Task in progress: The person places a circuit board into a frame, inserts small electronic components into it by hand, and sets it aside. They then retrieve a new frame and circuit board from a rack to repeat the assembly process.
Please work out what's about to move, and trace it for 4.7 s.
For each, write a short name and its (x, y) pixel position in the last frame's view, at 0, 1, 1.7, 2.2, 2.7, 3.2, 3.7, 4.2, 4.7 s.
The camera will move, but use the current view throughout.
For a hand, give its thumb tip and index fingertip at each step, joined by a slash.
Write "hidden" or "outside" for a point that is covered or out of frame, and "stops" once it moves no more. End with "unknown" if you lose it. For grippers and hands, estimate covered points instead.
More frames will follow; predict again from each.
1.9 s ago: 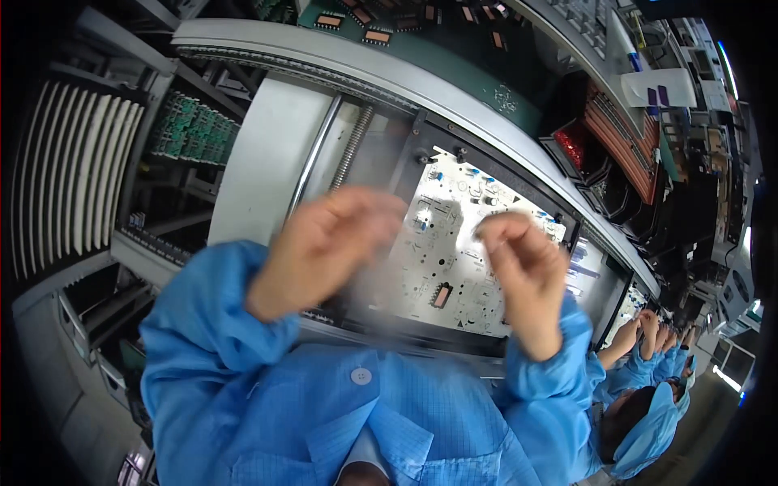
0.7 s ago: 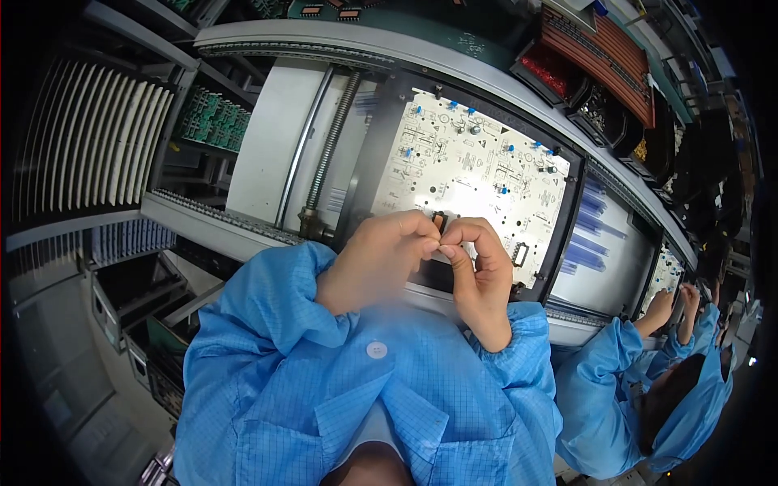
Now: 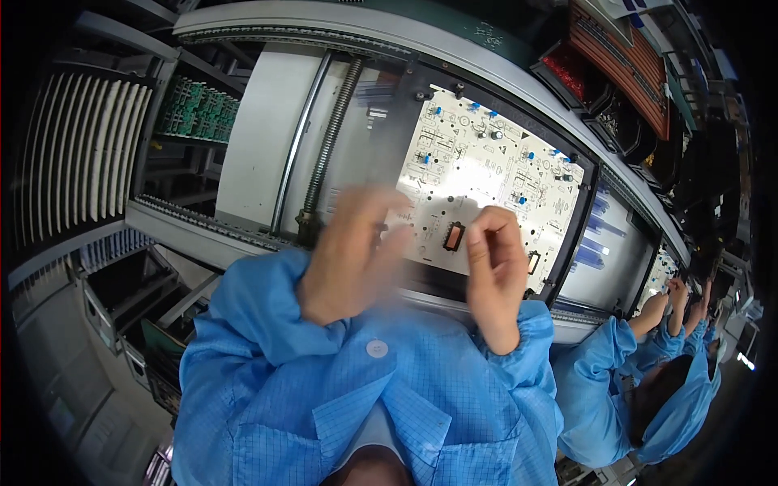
left hand: (399, 228)/(398, 209) (313, 265)/(346, 213) (308, 264)/(341, 223) (302, 251)/(332, 205) (306, 224)/(330, 192) (523, 146)/(531, 131) (624, 73)/(627, 64) (614, 61)/(621, 49) (626, 68)/(629, 54)
right hand: (468, 233)/(470, 230) (496, 188)/(495, 196) (504, 196)/(504, 203) (491, 236)/(497, 187) (566, 244)/(581, 211) (572, 217)/(568, 224) (582, 100)/(584, 98) (592, 104)/(590, 98) (594, 104)/(596, 100)

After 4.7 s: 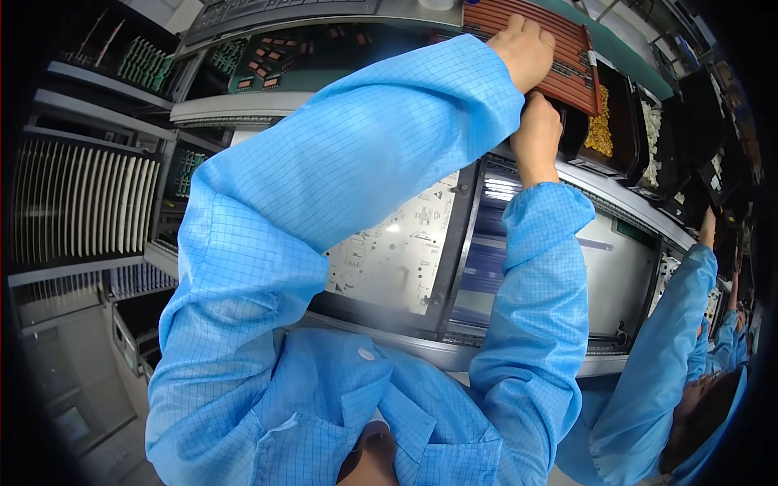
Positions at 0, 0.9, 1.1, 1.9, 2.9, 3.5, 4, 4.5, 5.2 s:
left hand: (541, 62)/(541, 45) (404, 245)/(414, 230) (404, 245)/(413, 233) (417, 189)/(423, 176) (424, 192)/(431, 181) (430, 197)/(433, 185) (427, 199)/(435, 190) (429, 203)/(441, 191) (418, 210)/(435, 196)
right hand: (527, 115)/(528, 110) (530, 115)/(528, 104) (530, 112)/(530, 104) (535, 257)/(539, 249) (534, 258)/(538, 248) (532, 255)/(537, 247) (536, 258)/(540, 247) (541, 257)/(545, 249) (499, 255)/(499, 246)

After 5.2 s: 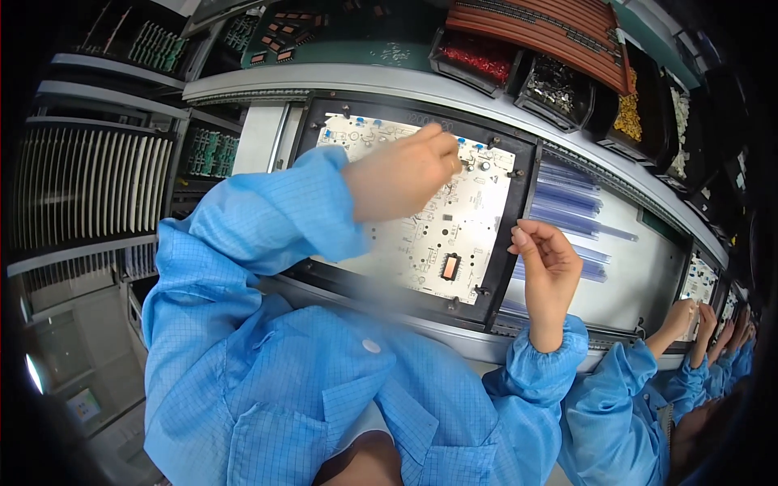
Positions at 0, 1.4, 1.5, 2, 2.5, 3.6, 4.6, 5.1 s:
left hand: (433, 182)/(452, 167) (355, 176)/(358, 161) (356, 173)/(358, 160) (356, 161)/(360, 148) (374, 142)/(376, 130) (371, 150)/(374, 137) (370, 157)/(383, 143) (372, 162)/(383, 146)
right hand: (521, 233)/(521, 223) (513, 209)/(512, 205) (511, 211)/(510, 204) (550, 194)/(542, 172) (558, 88)/(548, 75) (554, 81)/(551, 74) (586, 235)/(587, 225) (539, 238)/(543, 227)

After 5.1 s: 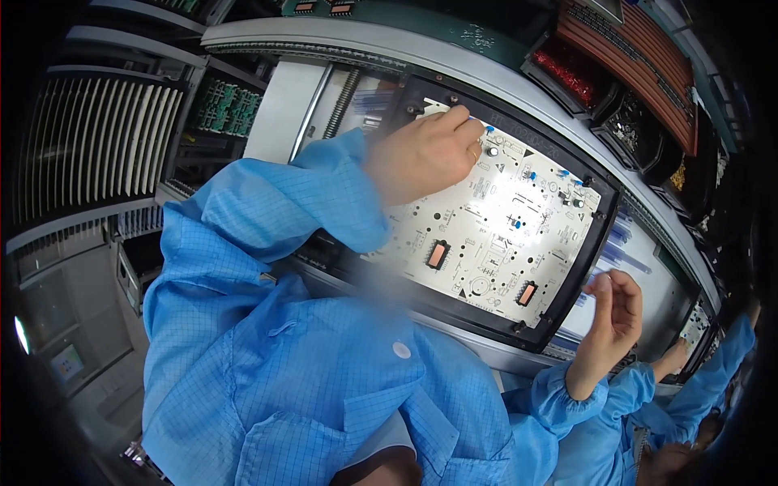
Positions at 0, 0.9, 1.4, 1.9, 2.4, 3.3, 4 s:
left hand: (450, 160)/(465, 145) (345, 149)/(366, 128) (366, 172)/(372, 134) (371, 193)/(371, 143) (334, 141)/(329, 120) (487, 228)/(520, 239) (493, 284)/(497, 288)
right hand: (605, 280)/(609, 269) (509, 204)/(509, 192) (550, 200)/(542, 179) (609, 101)/(598, 91) (608, 87)/(612, 82) (523, 256)/(519, 241) (513, 269)/(535, 251)

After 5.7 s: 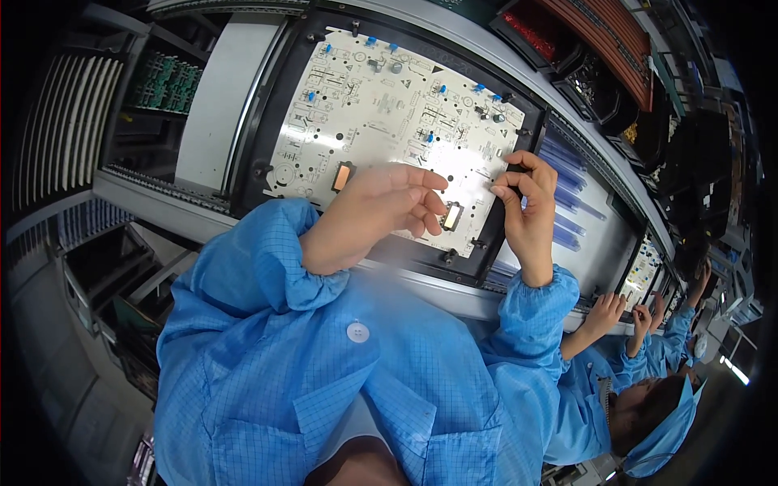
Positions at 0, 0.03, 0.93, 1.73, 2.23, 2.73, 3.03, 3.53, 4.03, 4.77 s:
white circuit board: (395, 140) (395, 140) (395, 140) (395, 140) (395, 140) (395, 140) (395, 140) (518, 204) hidden hidden
black carrier frame: (393, 143) (393, 143) (393, 143) (393, 143) (393, 143) (393, 143) (393, 143) (512, 203) hidden hidden
black carrier frame: (156, 389) (156, 389) (156, 389) (156, 389) (156, 389) (156, 389) (156, 389) (156, 389) (156, 389) (157, 365)
left hand: (419, 191)/(446, 187) (418, 191)/(445, 186) (409, 185)/(432, 195) (404, 221)/(406, 226) (267, 158)/(285, 160) (222, 144)/(238, 128) (253, 157)/(264, 129) (448, 207)/(452, 183) (173, 384)/(181, 396) (187, 381)/(191, 375)
right hand: (498, 188)/(500, 185) (498, 188)/(500, 185) (430, 213)/(425, 200) (418, 208)/(413, 207) (415, 152)/(413, 144) (419, 148)/(418, 140) (423, 156)/(426, 137) (475, 253)/(479, 225) (250, 273)/(249, 257) (220, 297)/(219, 294)

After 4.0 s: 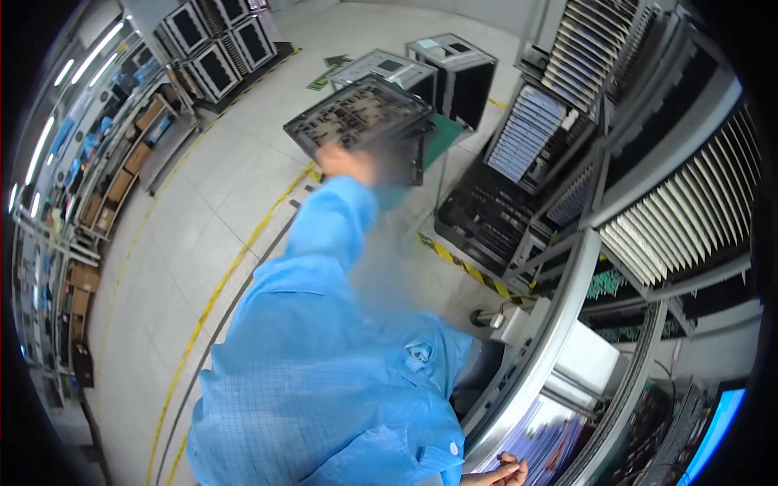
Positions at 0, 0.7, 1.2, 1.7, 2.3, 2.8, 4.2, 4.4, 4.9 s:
black carrier frame: (357, 118) (373, 128) (393, 197) (545, 323) (545, 439) (586, 484) stops
left hand: (364, 157)/(344, 154) (339, 154)/(341, 161) (407, 256)/(418, 260) (566, 197)/(548, 211) (592, 379)/(580, 372) unknown
right hand: (529, 421)/(531, 414) (469, 324)/(467, 318) (432, 231)/(432, 225) (566, 409)/(587, 396) outside outside unknown

